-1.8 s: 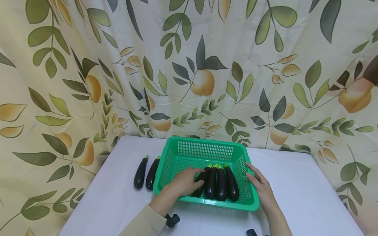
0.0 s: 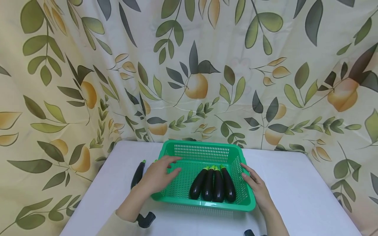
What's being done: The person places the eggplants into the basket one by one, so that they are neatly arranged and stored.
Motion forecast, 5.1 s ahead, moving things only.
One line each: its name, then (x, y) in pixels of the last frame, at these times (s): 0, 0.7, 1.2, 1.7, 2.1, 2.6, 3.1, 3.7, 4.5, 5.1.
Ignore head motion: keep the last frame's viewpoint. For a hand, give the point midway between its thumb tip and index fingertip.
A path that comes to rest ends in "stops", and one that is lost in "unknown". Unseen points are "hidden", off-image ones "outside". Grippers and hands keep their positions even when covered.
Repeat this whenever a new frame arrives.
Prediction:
left hand: (188, 163) (174, 159) (162, 158) (153, 162) (151, 164) (149, 168) (149, 170) (148, 170) (148, 167) (150, 163)

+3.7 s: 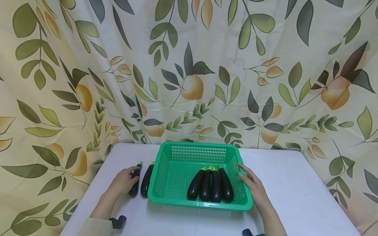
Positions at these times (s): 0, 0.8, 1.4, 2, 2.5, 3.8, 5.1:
dark purple eggplant: (135, 179) (134, 175) (136, 172) (138, 169) (141, 168) (150, 165) (159, 166)
left hand: (146, 172) (146, 169) (147, 165) (150, 162) (153, 161) (162, 160) (172, 161)

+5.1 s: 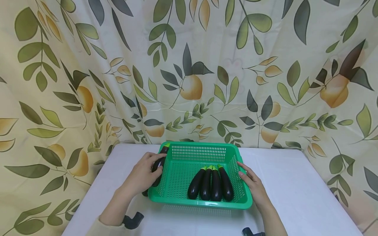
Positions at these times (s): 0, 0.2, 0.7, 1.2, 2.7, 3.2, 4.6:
dark purple eggplant: (158, 165) (161, 165) (166, 167) (169, 169) (179, 173) (181, 175) (185, 179)
left hand: (172, 161) (173, 161) (178, 163) (182, 166) (190, 172) (193, 173) (195, 177)

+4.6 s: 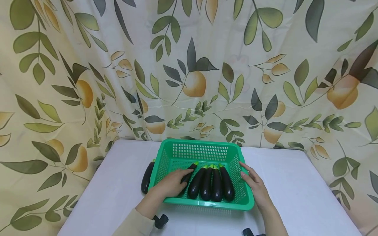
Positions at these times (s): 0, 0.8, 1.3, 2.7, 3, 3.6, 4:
left hand: (197, 176) (196, 177) (196, 177) (195, 169) (192, 165) (178, 157) (167, 155)

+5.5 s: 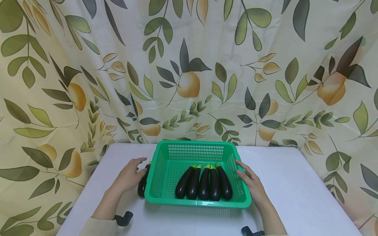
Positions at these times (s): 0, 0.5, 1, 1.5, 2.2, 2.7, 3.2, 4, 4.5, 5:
dark purple eggplant: (144, 180) (144, 180) (144, 180) (144, 180) (144, 179) (142, 175) (141, 171) (141, 168) (143, 167) (144, 165)
left hand: (153, 163) (154, 168) (155, 171) (156, 172) (156, 172) (153, 170) (151, 166) (152, 162) (154, 161) (156, 159)

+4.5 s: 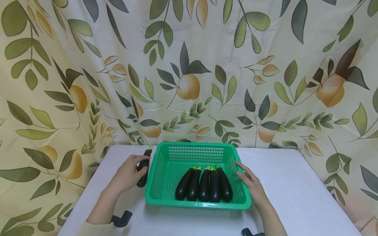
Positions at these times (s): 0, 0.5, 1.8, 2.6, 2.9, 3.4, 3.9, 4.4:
dark purple eggplant: (144, 168) (144, 166) (155, 167) (161, 170) (164, 172) (168, 175) (172, 176) (174, 176)
left hand: (155, 162) (156, 161) (167, 164) (173, 167) (176, 168) (181, 172) (185, 173) (187, 174)

